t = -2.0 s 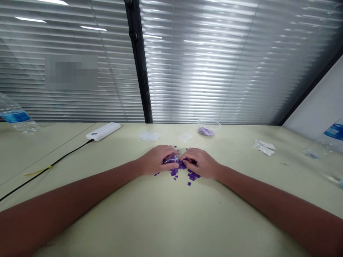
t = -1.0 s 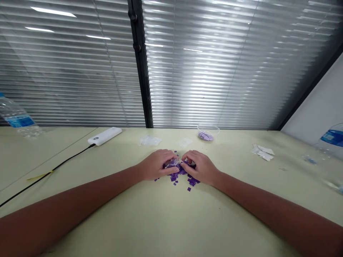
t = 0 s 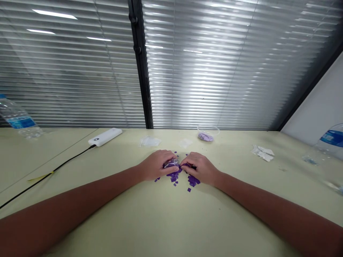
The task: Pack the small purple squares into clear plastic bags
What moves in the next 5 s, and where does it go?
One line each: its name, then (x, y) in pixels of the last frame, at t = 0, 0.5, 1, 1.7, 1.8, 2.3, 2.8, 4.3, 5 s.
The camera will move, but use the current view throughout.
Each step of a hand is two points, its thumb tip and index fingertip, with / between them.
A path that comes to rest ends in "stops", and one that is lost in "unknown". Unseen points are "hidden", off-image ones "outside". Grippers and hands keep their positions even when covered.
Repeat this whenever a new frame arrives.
left hand: (179, 169)/(177, 163) (180, 179)/(180, 169) (179, 168)/(177, 163) (179, 171)/(178, 164) (179, 171)/(178, 164) (179, 172)/(178, 164) stops
right hand: (182, 168)/(181, 168) (181, 172)/(179, 171) (182, 167)/(182, 164) (181, 176)/(181, 170) (181, 177)/(180, 170) (183, 170)/(181, 170) stops

